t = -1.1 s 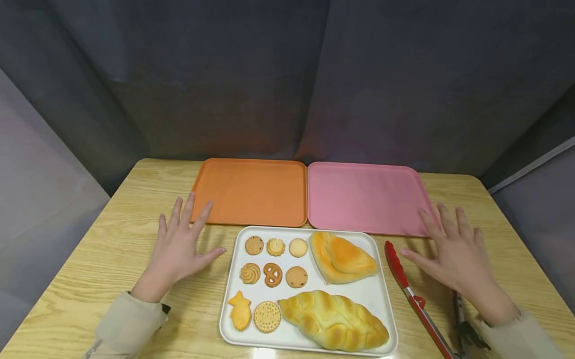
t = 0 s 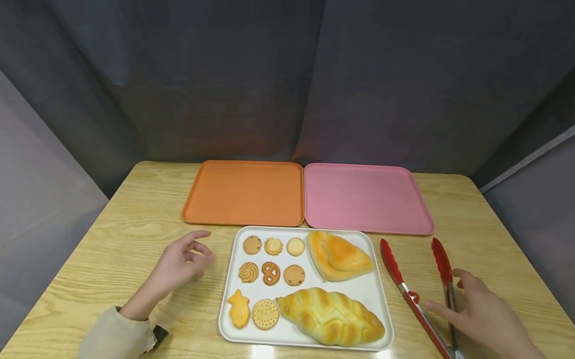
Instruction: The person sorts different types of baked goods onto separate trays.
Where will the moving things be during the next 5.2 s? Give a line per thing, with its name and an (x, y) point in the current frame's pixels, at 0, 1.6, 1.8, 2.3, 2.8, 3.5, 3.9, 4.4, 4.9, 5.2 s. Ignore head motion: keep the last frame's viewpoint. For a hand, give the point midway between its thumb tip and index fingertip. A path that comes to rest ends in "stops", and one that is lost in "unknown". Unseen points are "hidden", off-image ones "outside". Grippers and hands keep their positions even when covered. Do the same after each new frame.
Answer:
red-tipped metal tongs: (429, 302) hidden (458, 292) (459, 291) (446, 285) (410, 275) (393, 273) (383, 273) stops
left hand: (223, 244) (243, 259) (243, 259) (243, 259) stops

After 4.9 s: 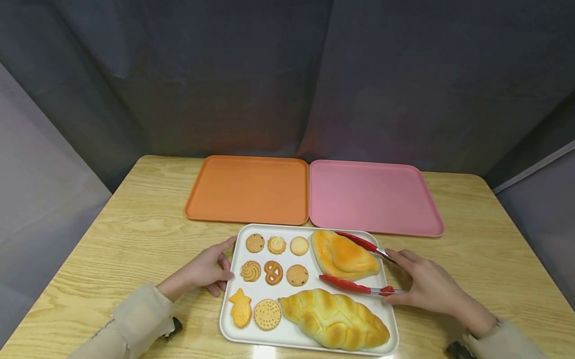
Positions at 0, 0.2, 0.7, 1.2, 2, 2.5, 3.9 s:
red-tipped metal tongs: (385, 274) (385, 274) (387, 273) (390, 266) (381, 243) (368, 226) (332, 189)
triangular golden pastry: (344, 255) (343, 255) (345, 255) (347, 247) (339, 224) (326, 209) (296, 177)
right hand: (389, 272) (389, 272) (391, 271) (393, 265) (385, 242) (373, 227) (340, 192)

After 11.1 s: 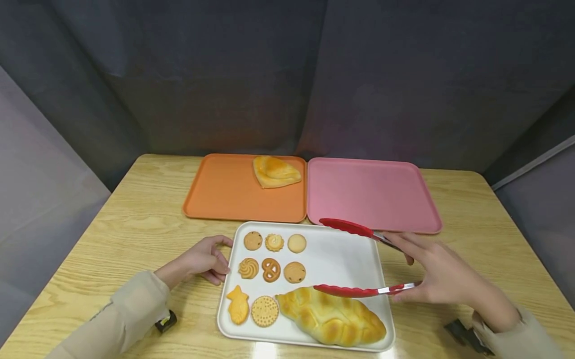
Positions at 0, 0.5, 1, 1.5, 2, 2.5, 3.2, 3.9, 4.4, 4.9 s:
red-tipped metal tongs: (388, 265) (393, 294) (390, 309) (392, 301) (390, 307) (387, 306) (388, 303) (388, 283) (380, 264) (369, 251)
long braided bread loaf: (332, 316) (332, 316) (332, 316) (331, 307) (331, 308) (331, 308) (332, 301) (333, 276) (323, 257) (315, 244)
right hand: (390, 262) (395, 291) (390, 305) (392, 298) (391, 304) (387, 305) (388, 300) (390, 282) (382, 265) (373, 251)

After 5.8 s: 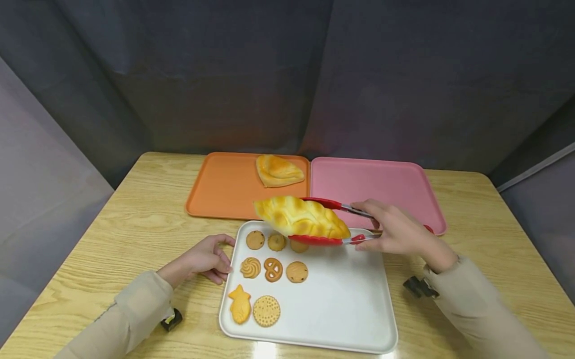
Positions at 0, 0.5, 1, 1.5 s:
red-tipped metal tongs: (354, 225) (344, 208) (330, 196) (315, 191)
long braided bread loaf: (302, 219) (293, 203) (280, 191) (270, 186)
right hand: (359, 227) (348, 211) (333, 199) (319, 193)

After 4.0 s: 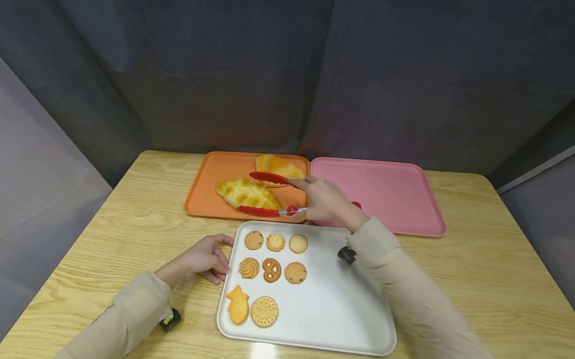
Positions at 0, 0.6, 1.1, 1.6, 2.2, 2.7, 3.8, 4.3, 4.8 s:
red-tipped metal tongs: (293, 197) (304, 202) (317, 208) (331, 215) (344, 223) (351, 231) (360, 262) (360, 272) (355, 274)
right hand: (298, 199) (309, 205) (322, 212) (336, 220) (349, 226) (353, 234) (365, 264) (364, 273) (359, 276)

